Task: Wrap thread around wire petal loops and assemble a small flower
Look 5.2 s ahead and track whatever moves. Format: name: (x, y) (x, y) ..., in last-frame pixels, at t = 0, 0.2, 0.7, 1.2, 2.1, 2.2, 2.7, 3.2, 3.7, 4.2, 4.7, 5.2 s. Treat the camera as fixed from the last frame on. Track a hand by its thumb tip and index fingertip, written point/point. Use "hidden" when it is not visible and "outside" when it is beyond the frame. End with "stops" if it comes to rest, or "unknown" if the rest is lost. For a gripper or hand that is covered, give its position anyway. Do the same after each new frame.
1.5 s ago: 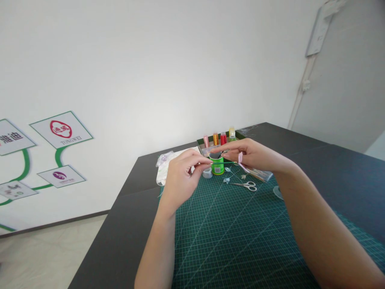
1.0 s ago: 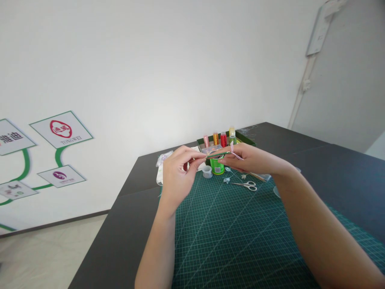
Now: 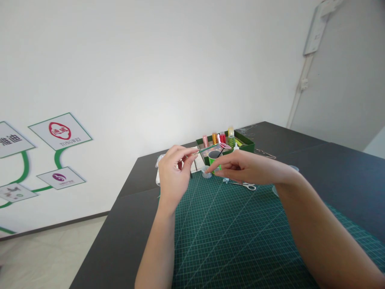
pink petal flower with green wire stem: (212, 147) (212, 147) (211, 147) (216, 155) (225, 173) (226, 174) (227, 177) (225, 169) (218, 156) (199, 142) (191, 143) (191, 143)
left hand: (196, 153)/(200, 152) (193, 153)/(199, 153) (194, 155)/(199, 155) (198, 157)/(204, 158) (202, 169)/(208, 174) (203, 170)/(209, 176) (207, 172)/(211, 177) (205, 166)/(208, 170) (199, 159)/(205, 160) (190, 153)/(193, 150) (181, 153)/(184, 150) (181, 152)/(185, 149)
right hand: (215, 175)/(207, 177) (215, 178)/(208, 178) (215, 178)/(209, 179) (215, 186)/(201, 181) (221, 171)/(204, 165) (222, 170)/(205, 165) (222, 163)/(208, 165) unknown

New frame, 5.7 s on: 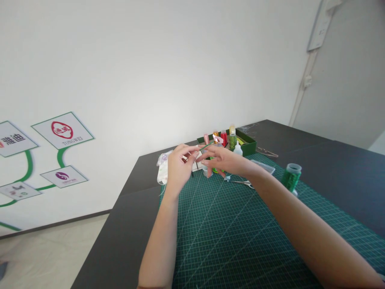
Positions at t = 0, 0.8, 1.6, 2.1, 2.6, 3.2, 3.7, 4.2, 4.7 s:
pink petal flower with green wire stem: (209, 144) (203, 145) (214, 159) (226, 170) (231, 176) (234, 168) (220, 151) (214, 144) (210, 144)
left hand: (197, 152)/(202, 150) (190, 152)/(196, 151) (198, 159)/(204, 162) (208, 167)/(213, 172) (212, 169)/(217, 175) (213, 165)/(215, 169) (202, 155)/(204, 157) (197, 151)/(200, 152) (194, 150)/(198, 149)
right hand: (200, 163)/(192, 150) (211, 164)/(200, 167) (218, 171)/(206, 173) (226, 158)/(210, 156) (225, 149)/(212, 146) (217, 154)/(207, 152) (211, 162)/(205, 163) (210, 169)/(201, 168) (211, 176)/(202, 179)

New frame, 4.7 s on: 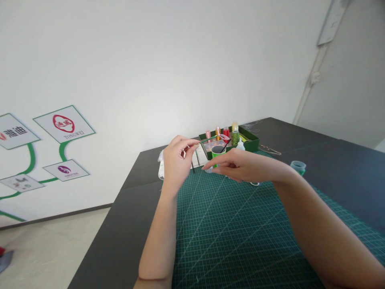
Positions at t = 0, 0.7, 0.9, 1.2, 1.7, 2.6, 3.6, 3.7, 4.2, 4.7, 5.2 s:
pink petal flower with green wire stem: (213, 138) (215, 143) (217, 148) (220, 158) (230, 167) (237, 169) (231, 153) (231, 152) (230, 150) stops
left hand: (196, 144)/(200, 144) (199, 147)/(203, 148) (201, 150)/(206, 152) (203, 154)/(207, 158) (209, 162)/(213, 168) (216, 164)/(218, 168) (211, 154)/(212, 157) (211, 154)/(212, 156) (210, 153)/(213, 154) stops
right hand: (213, 171)/(203, 174) (214, 180)/(203, 180) (216, 180)/(205, 179) (218, 177)/(207, 177) (223, 161)/(208, 160) (225, 149)/(213, 148) (219, 159)/(209, 155) (219, 158)/(209, 155) (219, 158)/(209, 158) (219, 159)/(210, 158) (217, 161)/(214, 163)

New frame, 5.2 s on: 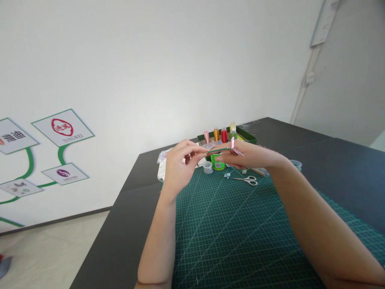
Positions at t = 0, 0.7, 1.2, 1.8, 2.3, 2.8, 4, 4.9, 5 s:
pink petal flower with green wire stem: (225, 149) (201, 134) (184, 129) (189, 130) (198, 133) (207, 136) (204, 134) (205, 130) (207, 132)
left hand: (206, 152)/(209, 153) (191, 145)/(189, 144) (179, 143)/(177, 140) (182, 144)/(180, 141) (187, 145)/(188, 144) (193, 146)/(195, 146) stops
right hand: (214, 162)/(211, 164) (221, 155)/(204, 149) (230, 141)/(219, 142) (226, 141)/(220, 142) (223, 142)/(219, 138) (206, 155)/(201, 143) (210, 150)/(203, 152) (208, 160)/(195, 159) (208, 161)/(195, 159)

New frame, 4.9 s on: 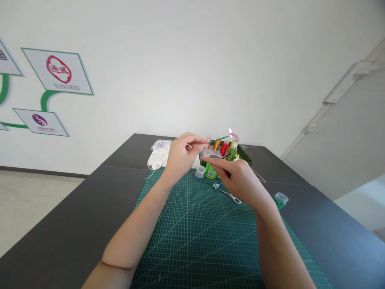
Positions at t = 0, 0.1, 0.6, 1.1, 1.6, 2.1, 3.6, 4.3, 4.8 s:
pink petal flower with green wire stem: (224, 137) (225, 139) (224, 135) (219, 145) (221, 155) (223, 163) (237, 182) (230, 149) (223, 148)
left hand: (204, 145)/(208, 145) (203, 146)/(209, 146) (203, 146)/(207, 146) (200, 146)/(206, 148) (203, 151)/(209, 152) (208, 158)/(213, 163) (219, 168)/(220, 175) (210, 151)/(212, 154) (205, 149)/(208, 152)
right hand: (214, 166)/(201, 160) (214, 167)/(200, 160) (217, 164)/(203, 157) (213, 167)/(199, 161) (215, 173)/(202, 171) (222, 173)/(206, 168) (243, 153)/(230, 148) (224, 168)/(214, 165) (225, 176)/(215, 179)

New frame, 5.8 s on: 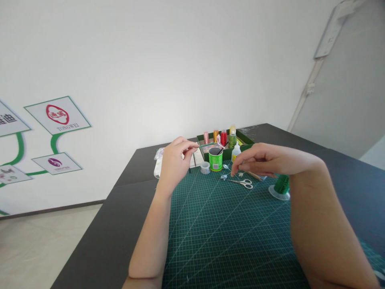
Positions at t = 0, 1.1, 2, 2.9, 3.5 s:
pink petal flower with green wire stem: (212, 144) (223, 161) (230, 176) (228, 155) (226, 150)
left hand: (195, 148)/(200, 150) (204, 157)/(209, 161) (211, 166)/(215, 173) (208, 155)/(210, 156) (206, 152)/(212, 150)
right hand: (239, 169)/(232, 177) (251, 150)/(235, 151) (231, 146)/(217, 141) (218, 155)/(208, 151) (218, 164)/(208, 162)

